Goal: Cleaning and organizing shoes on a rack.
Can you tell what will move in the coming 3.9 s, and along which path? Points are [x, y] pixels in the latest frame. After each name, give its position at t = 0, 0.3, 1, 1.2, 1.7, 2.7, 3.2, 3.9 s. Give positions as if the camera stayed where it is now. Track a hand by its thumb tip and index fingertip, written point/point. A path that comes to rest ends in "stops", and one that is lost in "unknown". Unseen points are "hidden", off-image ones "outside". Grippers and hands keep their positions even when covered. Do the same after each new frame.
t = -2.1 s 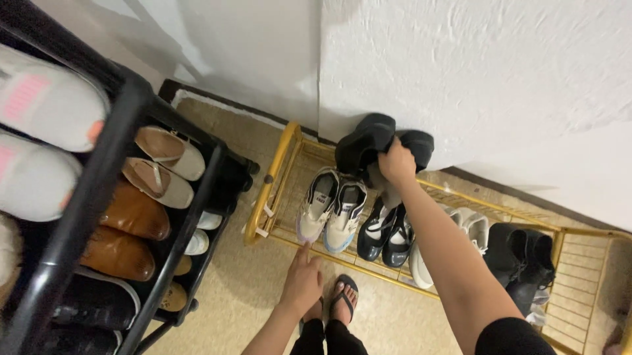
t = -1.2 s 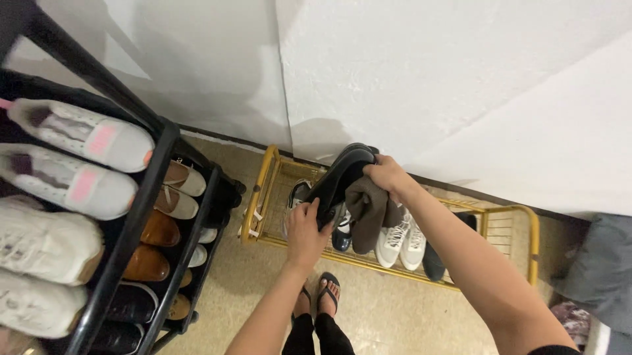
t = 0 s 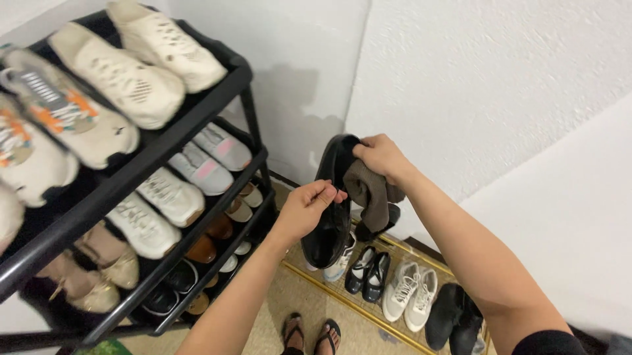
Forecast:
black lace-up leather shoe: [331, 202] [280, 197] [107, 185] [76, 170] [90, 157] [54, 152] [59, 153] [51, 149]
brown cloth: [370, 192] [306, 184] [35, 172] [15, 150] [64, 117] [115, 40] [48, 40] [48, 40]
left hand: [333, 189]/[335, 204] [285, 187]/[291, 192] [72, 169]/[100, 167] [31, 149]/[62, 147] [25, 106]/[44, 103] outside/[30, 99] outside/[20, 92] outside/[23, 135]
right hand: [356, 150]/[355, 153] [297, 131]/[295, 136] [95, 88]/[104, 99] [49, 74]/[67, 81] [50, 73]/[58, 76] [182, 75]/[173, 62] [151, 60]/[143, 52] [84, 84]/[69, 99]

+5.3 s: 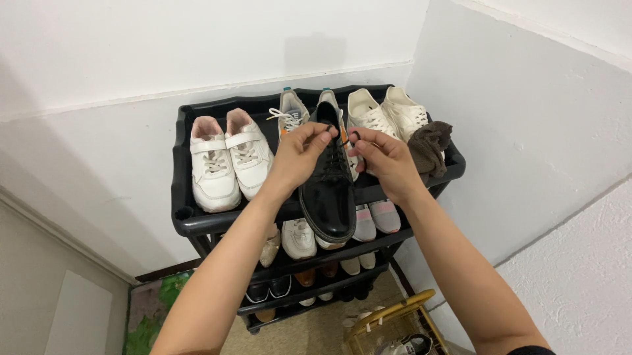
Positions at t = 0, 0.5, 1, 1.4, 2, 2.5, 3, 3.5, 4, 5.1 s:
left hand: [328, 134]/[333, 132] [323, 135]/[324, 126] [343, 148]/[337, 151] [343, 127]/[330, 138] [333, 144]/[343, 146] [336, 152]/[335, 132] [321, 132]/[323, 116] [262, 132]/[265, 122] [255, 130]/[263, 122] [314, 151]/[315, 156]
right hand: [359, 143]/[351, 136] [366, 139]/[351, 128] [389, 81]/[385, 70] [343, 134]/[334, 143] [343, 152]/[339, 146] [348, 146]/[337, 140] [352, 140]/[340, 131] [409, 124]/[391, 137] [396, 130]/[383, 142] [346, 155]/[346, 151]

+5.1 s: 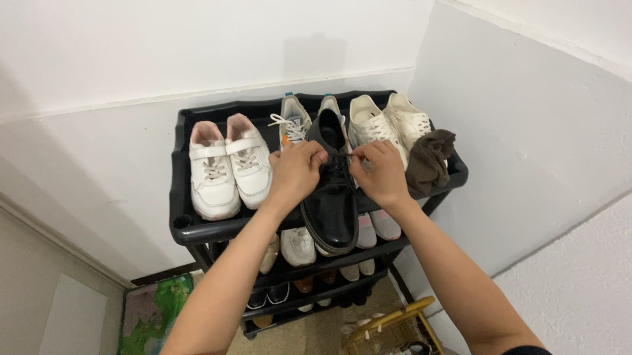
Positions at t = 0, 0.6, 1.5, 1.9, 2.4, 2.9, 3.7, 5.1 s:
left hand: [321, 155]/[322, 160] [335, 141]/[339, 136] [342, 150]/[329, 138] [344, 153]/[330, 142] [339, 152]/[331, 142] [337, 153]/[323, 142] [334, 149]/[326, 141] [331, 152]/[332, 143]
right hand: [353, 159]/[354, 155] [369, 134]/[353, 137] [354, 141]/[350, 131] [350, 143]/[348, 133] [350, 150]/[343, 136] [350, 144]/[345, 138] [345, 159]/[347, 143] [342, 156]/[350, 149]

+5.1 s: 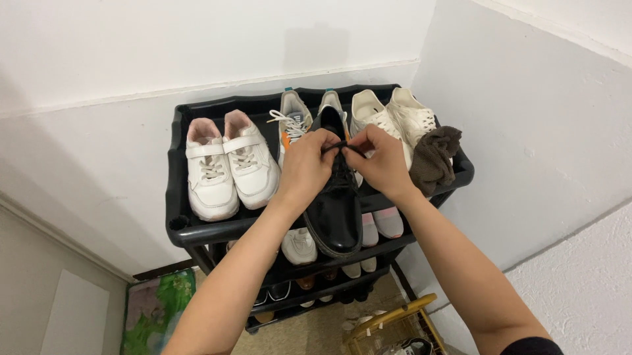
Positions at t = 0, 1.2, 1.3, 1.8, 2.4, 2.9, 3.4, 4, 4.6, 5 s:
black lace-up leather shoe: [335, 183] [334, 183] [335, 182] [335, 184] [323, 192] [336, 240] [377, 293] [421, 345] outside outside
left hand: [334, 149]/[334, 140] [324, 134]/[321, 130] [323, 135]/[318, 128] [336, 131]/[338, 130] [351, 165]/[340, 167] [364, 221]/[354, 219] [371, 263]/[387, 271] [425, 330]/[438, 313] outside outside
right hand: [345, 153]/[354, 146] [353, 157]/[362, 153] [356, 156]/[363, 154] [350, 194]/[376, 158] [334, 241]/[365, 215] [339, 293]/[340, 257] outside/[381, 309] outside/[425, 353] outside outside

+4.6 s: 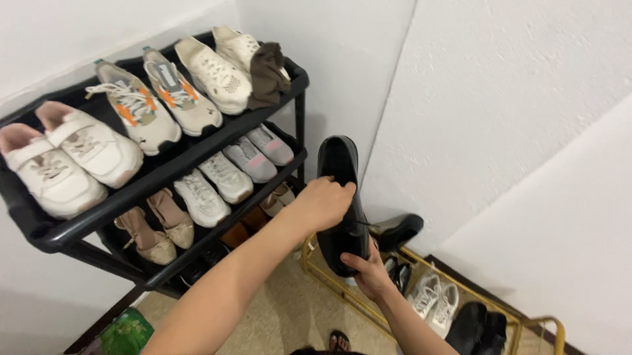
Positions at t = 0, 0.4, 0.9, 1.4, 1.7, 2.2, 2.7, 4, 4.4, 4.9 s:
black lace-up leather shoe: [343, 209] [349, 226] [334, 278] [338, 265] [365, 237] [410, 208] [403, 195] [383, 216] stops
left hand: [338, 204]/[341, 197] [354, 218]/[356, 218] [345, 262]/[349, 251] [346, 260]/[353, 247] [369, 241]/[367, 223] [371, 238]/[367, 221] [355, 250]/[354, 241] [340, 270]/[340, 266] [357, 256]/[357, 251] [385, 233]/[388, 224]
right hand: [343, 255]/[350, 225] [341, 274]/[362, 243] [331, 284]/[361, 229] [344, 272]/[348, 259] [367, 251]/[368, 240] [407, 224]/[411, 216] [398, 215]/[399, 208] [376, 234]/[377, 230] [373, 233]/[377, 222] [406, 247]/[427, 243]

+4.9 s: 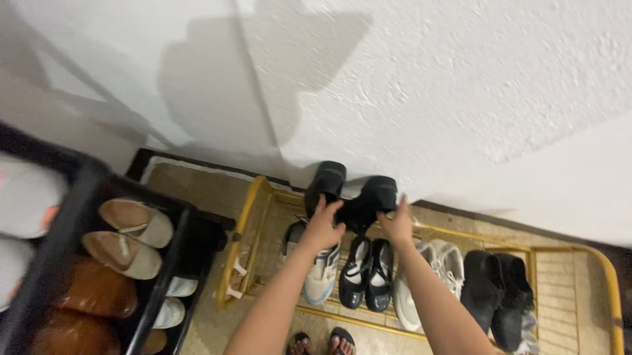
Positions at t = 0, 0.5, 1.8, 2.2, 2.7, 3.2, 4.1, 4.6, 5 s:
black lace-up leather shoe: [325, 189] [323, 188] [330, 206] [330, 206] [330, 206] [330, 206] [330, 206] [330, 206] hidden
black lace-up leather shoe: [370, 201] [354, 189] [377, 225] stops
white and beige lace-up sneaker: [407, 296] [407, 296] [407, 296] [408, 283] [416, 288] [414, 312] outside outside outside
left hand: [343, 224]/[341, 203] [347, 232]/[339, 196] [365, 314]/[365, 275] [375, 319]/[376, 283] [371, 329]/[372, 293] [405, 338]/[416, 312] outside outside outside
right hand: [379, 214]/[408, 194] [355, 203]/[368, 176] [411, 301]/[416, 274] [406, 295]/[415, 265] [416, 294]/[416, 284] [426, 354]/[420, 336] outside unknown

